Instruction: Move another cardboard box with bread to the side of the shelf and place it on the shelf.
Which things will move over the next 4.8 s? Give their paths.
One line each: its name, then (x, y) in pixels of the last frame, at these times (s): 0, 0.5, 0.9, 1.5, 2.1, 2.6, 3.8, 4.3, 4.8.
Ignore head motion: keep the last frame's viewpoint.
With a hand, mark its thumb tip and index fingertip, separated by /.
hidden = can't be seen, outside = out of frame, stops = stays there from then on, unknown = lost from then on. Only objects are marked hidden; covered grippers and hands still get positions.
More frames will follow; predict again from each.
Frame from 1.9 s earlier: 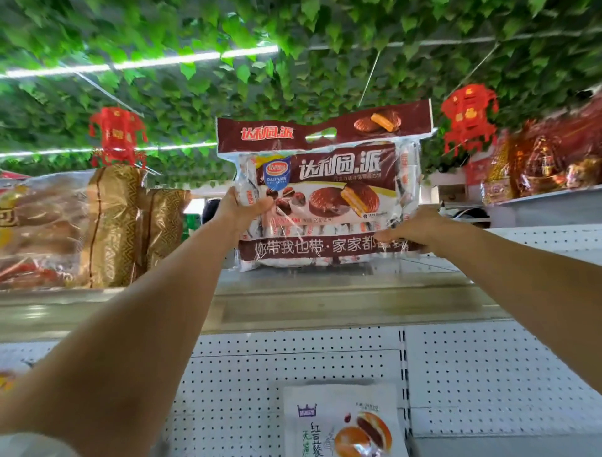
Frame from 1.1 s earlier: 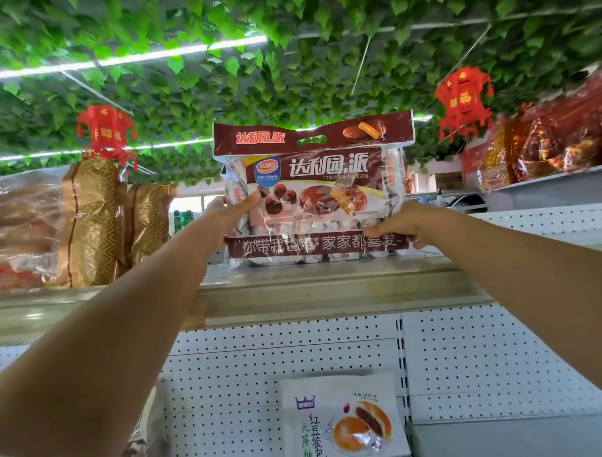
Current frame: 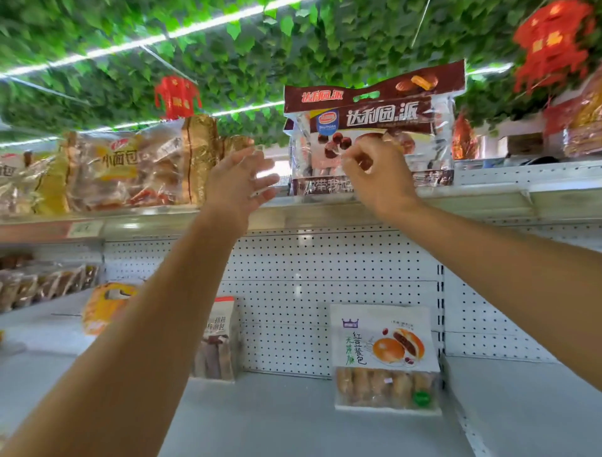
left hand: (259, 158)/(261, 152) (126, 284)/(136, 283) outside outside outside outside outside outside outside
right hand: (346, 158)/(341, 162) (191, 284)/(191, 276) (57, 421)/(62, 412) outside outside outside outside outside outside

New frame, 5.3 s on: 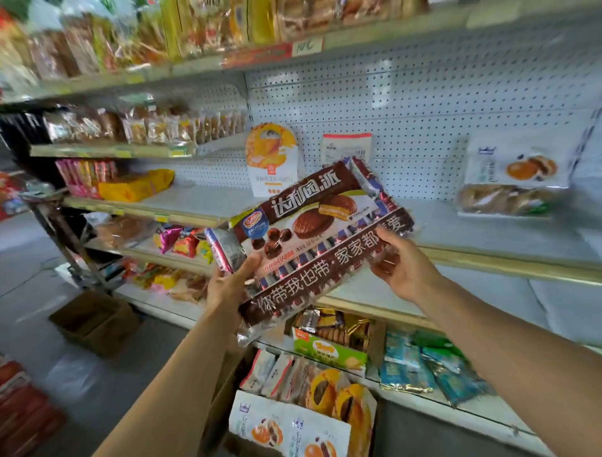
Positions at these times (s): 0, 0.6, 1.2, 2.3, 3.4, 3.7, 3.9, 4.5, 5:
chocolate pie pack with clear edges: (309, 243) (495, 141) outside outside outside outside outside outside hidden
left hand: (261, 256)/(248, 259) (425, 144)/(392, 154) outside/(554, 22) outside outside outside (594, 25)/(600, 24) (477, 191)/(484, 192) (330, 252)/(333, 253)
right hand: (372, 229)/(378, 241) outside outside outside outside outside outside (598, 176)/(589, 165) (390, 239)/(384, 239)

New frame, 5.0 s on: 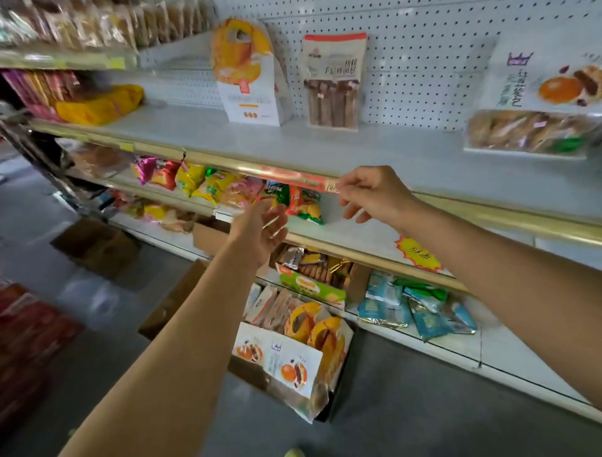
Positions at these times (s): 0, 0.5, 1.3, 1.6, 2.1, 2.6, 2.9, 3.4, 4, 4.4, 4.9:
white red bean bun bag: (290, 369) (290, 369) (293, 368) (294, 374) (294, 373) (287, 358) (283, 327) (282, 268) (315, 171) (368, 191) (481, 169)
left hand: (273, 204)/(278, 205) (246, 270)/(251, 272) (270, 360)/(267, 360) (271, 358)/(267, 356) (267, 355)/(265, 356) (254, 340)/(254, 342) (244, 322)/(244, 326) (228, 255)/(226, 261) (219, 180)/(249, 194) (276, 179)/(284, 191) (401, 154)/(397, 169)
right hand: (345, 191)/(338, 190) (289, 266)/(289, 268) (307, 376)/(312, 379) (304, 379)/(308, 381) (306, 379)/(308, 382) (310, 355)/(312, 361) (307, 315)/(309, 316) (310, 249)/(309, 253) (350, 104)/(363, 118) (437, 139)/(440, 150) (593, 103)/outside

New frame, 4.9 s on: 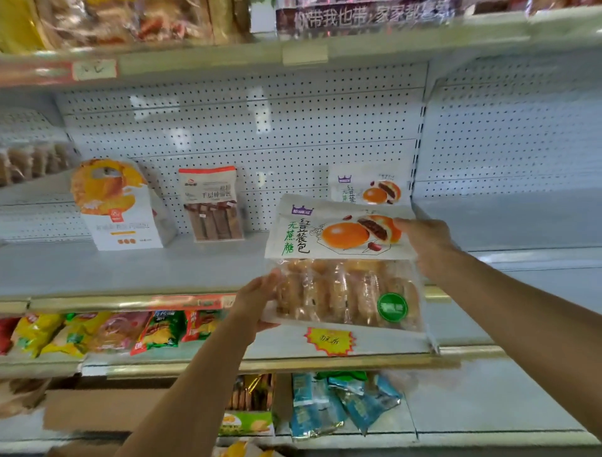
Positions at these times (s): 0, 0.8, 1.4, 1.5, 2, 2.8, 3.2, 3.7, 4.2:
white red bean bun bag: (346, 264) (364, 218) stops
left hand: (281, 270)/(282, 281) (340, 250)/(327, 239) (339, 250)/(321, 240) (338, 250)/(320, 240) (339, 241)/(320, 238) (338, 233)/(332, 231) (267, 288)/(270, 284) (165, 396)/(170, 393) outside
right hand: (389, 219)/(402, 206) (395, 198)/(399, 194) (393, 200)/(395, 198) (391, 202)/(394, 199) (395, 206)/(406, 197) (383, 220)/(381, 214) (327, 266)/(320, 262) (241, 374)/(234, 373) outside

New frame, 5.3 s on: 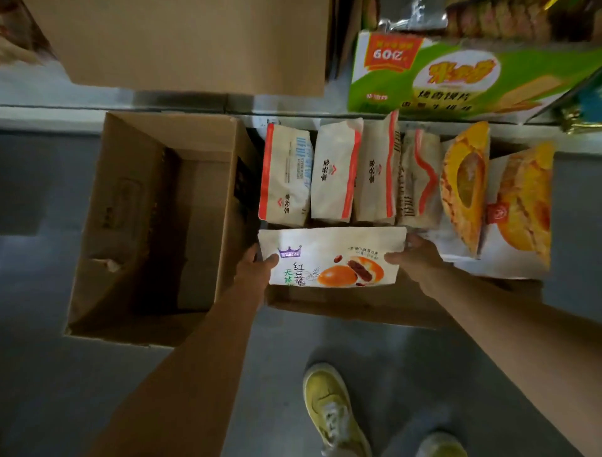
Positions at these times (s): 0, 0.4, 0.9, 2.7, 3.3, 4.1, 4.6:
white red bean bun bag: (331, 257) (337, 259) (376, 266) hidden hidden hidden hidden
left hand: (279, 259)/(265, 245) (272, 257)/(269, 255) (255, 259)/(253, 252) unknown
right hand: (385, 260)/(392, 244) (399, 242)/(401, 239) (543, 233)/(529, 226) unknown

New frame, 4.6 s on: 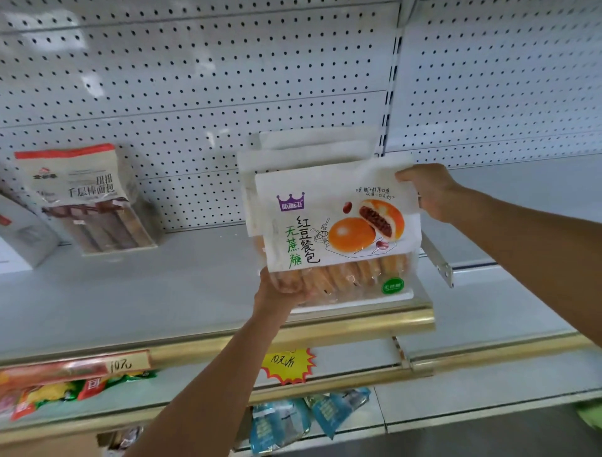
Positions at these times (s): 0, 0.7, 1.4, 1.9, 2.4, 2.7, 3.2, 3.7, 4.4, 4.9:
white red bean bun bag: (339, 234) (328, 230) (342, 220) stops
orange and white toast box with handle: outside outside outside outside outside outside outside outside outside (105, 440)
left hand: (320, 292)/(285, 262) (317, 284)/(283, 272) (230, 388)/(236, 381) outside outside outside outside outside outside outside
right hand: (395, 179)/(395, 177) (418, 199)/(430, 180) (307, 336)/(298, 337) outside outside outside outside outside outside (53, 428)/(62, 444)

